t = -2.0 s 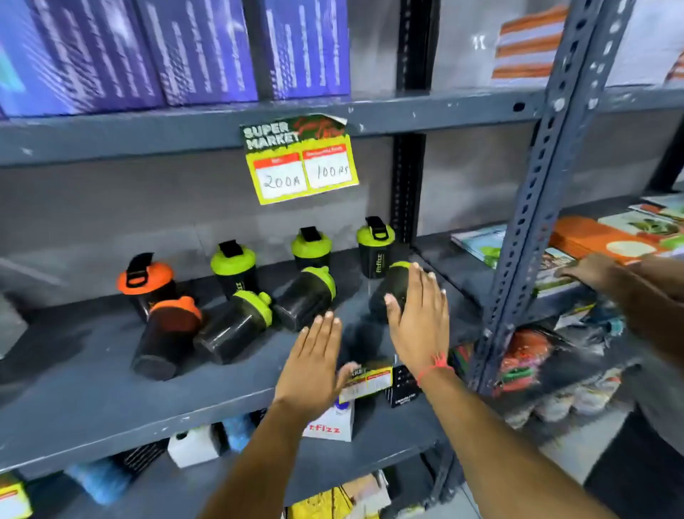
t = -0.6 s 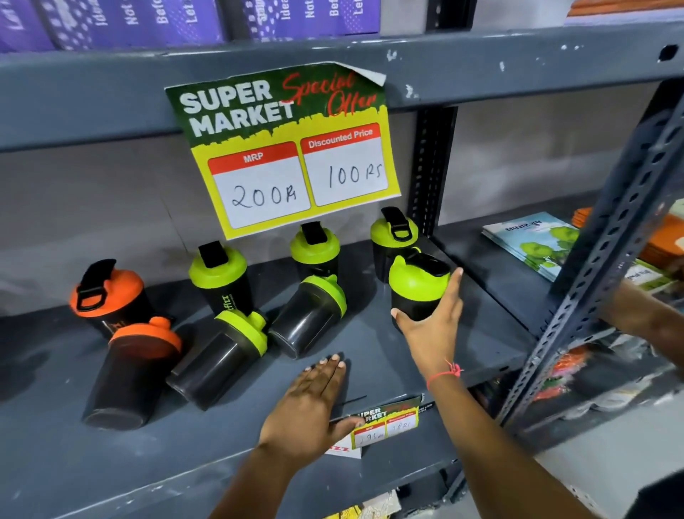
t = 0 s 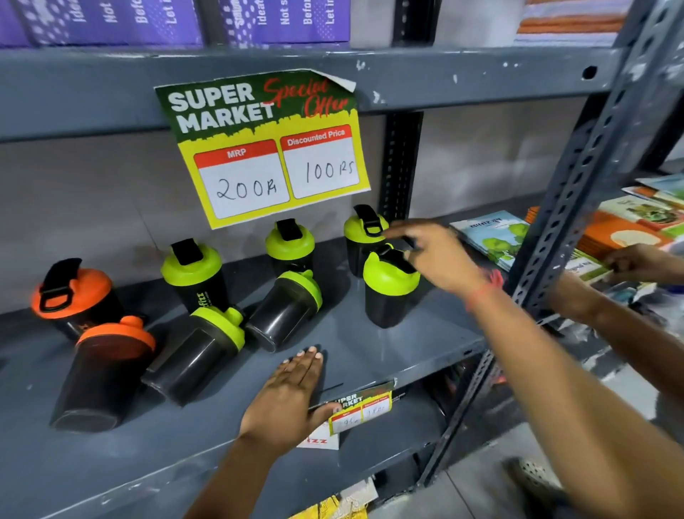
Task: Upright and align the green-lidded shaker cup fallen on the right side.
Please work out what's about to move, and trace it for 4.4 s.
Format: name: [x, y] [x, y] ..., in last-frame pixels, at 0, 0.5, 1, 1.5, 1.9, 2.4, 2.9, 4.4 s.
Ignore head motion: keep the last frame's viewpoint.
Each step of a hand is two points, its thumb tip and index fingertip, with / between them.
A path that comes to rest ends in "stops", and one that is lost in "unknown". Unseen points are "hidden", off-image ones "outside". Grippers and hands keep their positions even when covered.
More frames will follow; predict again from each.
green-lidded black shaker cup: [284, 310] [284, 310] [284, 310] [284, 310] [284, 310] [284, 310] [282, 313] [307, 309]
left hand: [341, 404]/[321, 347] [338, 408]/[318, 341] [341, 407]/[319, 342] [340, 409]/[319, 342] [341, 407]/[319, 342] [342, 410]/[316, 342] [251, 421]/[230, 388] [242, 443]/[237, 365]
right hand: [416, 255]/[384, 230] [390, 250]/[372, 265] [395, 270]/[375, 250] [376, 259]/[399, 248] [384, 280]/[373, 235] [381, 280]/[376, 238] [279, 278]/[309, 270] [308, 318]/[312, 259]

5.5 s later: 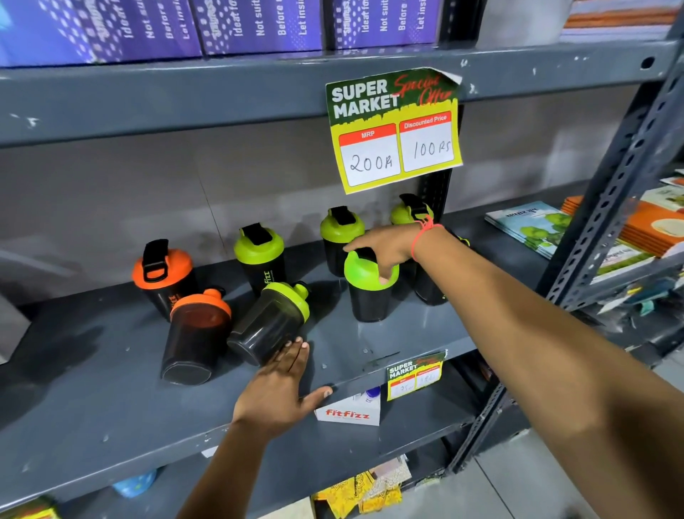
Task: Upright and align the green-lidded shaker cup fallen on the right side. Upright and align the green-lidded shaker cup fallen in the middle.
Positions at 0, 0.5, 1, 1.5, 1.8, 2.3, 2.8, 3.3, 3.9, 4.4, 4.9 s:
green-lidded black shaker cup: [268, 322] [268, 322] [268, 322] [267, 328] [265, 327] [238, 297] [234, 309] [244, 310] [256, 320] [248, 324] [247, 329]
left hand: [328, 388]/[306, 334] [330, 388]/[306, 336] [330, 389]/[305, 332] [242, 436]/[225, 415] [167, 448]/[151, 426] [140, 437]/[151, 381] [159, 419]/[154, 401] [158, 421]/[152, 377] [171, 395]/[156, 366] stops
right hand: [382, 279]/[347, 245] [364, 242]/[377, 234] [361, 237]/[375, 233] [258, 295]/[299, 266] [256, 300]/[298, 286] [267, 312]/[270, 285] [204, 284]/[230, 255] [232, 306]/[234, 277] [248, 289]/[279, 274] [257, 310]/[249, 260] [240, 291]/[272, 258]

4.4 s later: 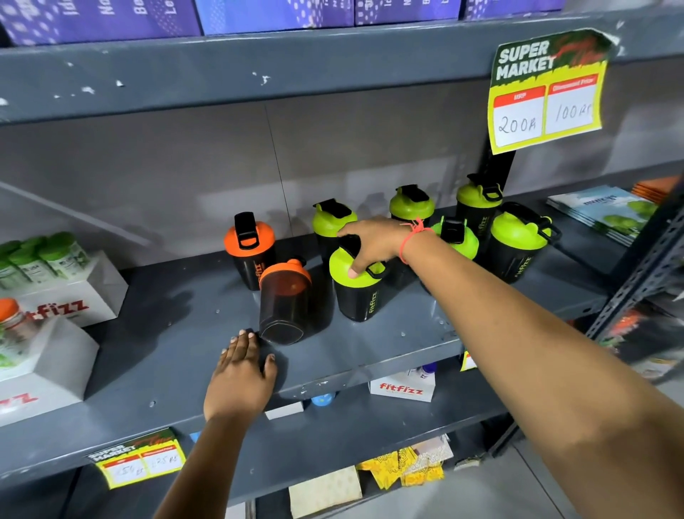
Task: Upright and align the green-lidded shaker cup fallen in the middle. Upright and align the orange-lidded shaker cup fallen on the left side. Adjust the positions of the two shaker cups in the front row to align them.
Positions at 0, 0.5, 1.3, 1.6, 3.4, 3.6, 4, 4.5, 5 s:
orange-lidded black shaker cup: [284, 302] [284, 302] [286, 304] [290, 295] [281, 293] [278, 301] [268, 305] [273, 302] [273, 302]
left hand: [267, 350]/[250, 326] [267, 351]/[250, 327] [214, 372]/[215, 339] [217, 370]/[213, 338] [221, 362]/[213, 334] [212, 372]/[214, 337] [214, 371]/[214, 339] [222, 365]/[213, 336] [307, 322]/[231, 322]
right hand: [351, 275]/[338, 230] [332, 258]/[357, 230] [255, 302]/[305, 279] [261, 310]/[324, 267] [260, 279]/[257, 254] [244, 279]/[264, 263] [257, 285]/[244, 269] [242, 258]/[267, 223] [347, 322]/[399, 269]

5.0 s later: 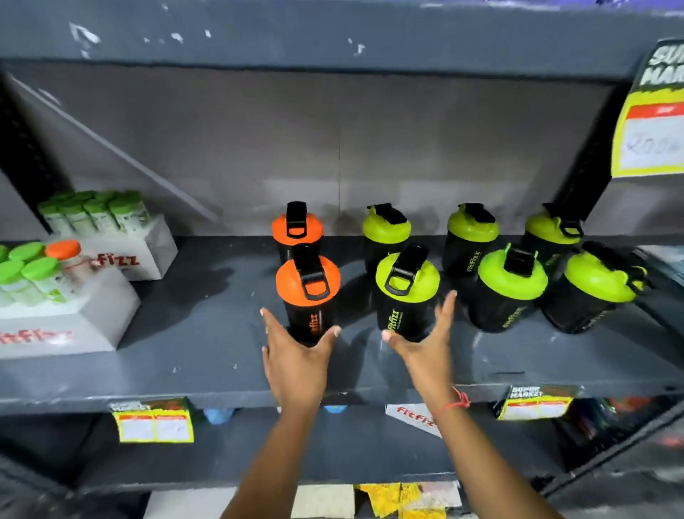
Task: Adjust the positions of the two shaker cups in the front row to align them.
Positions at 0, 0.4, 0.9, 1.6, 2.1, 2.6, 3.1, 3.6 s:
left hand: [339, 325]/[263, 306] [348, 318]/[286, 300] [333, 318]/[292, 310] [344, 331]/[282, 314] [500, 326]/[466, 295] [500, 328]/[481, 311] [589, 335]/[559, 302] [589, 339]/[564, 301]
right hand: [380, 335]/[448, 290] [377, 322]/[435, 275] [381, 328]/[400, 285] [418, 350]/[432, 307] [509, 331]/[521, 302] [529, 336]/[526, 307] [597, 325]/[599, 304] [595, 327]/[599, 305]

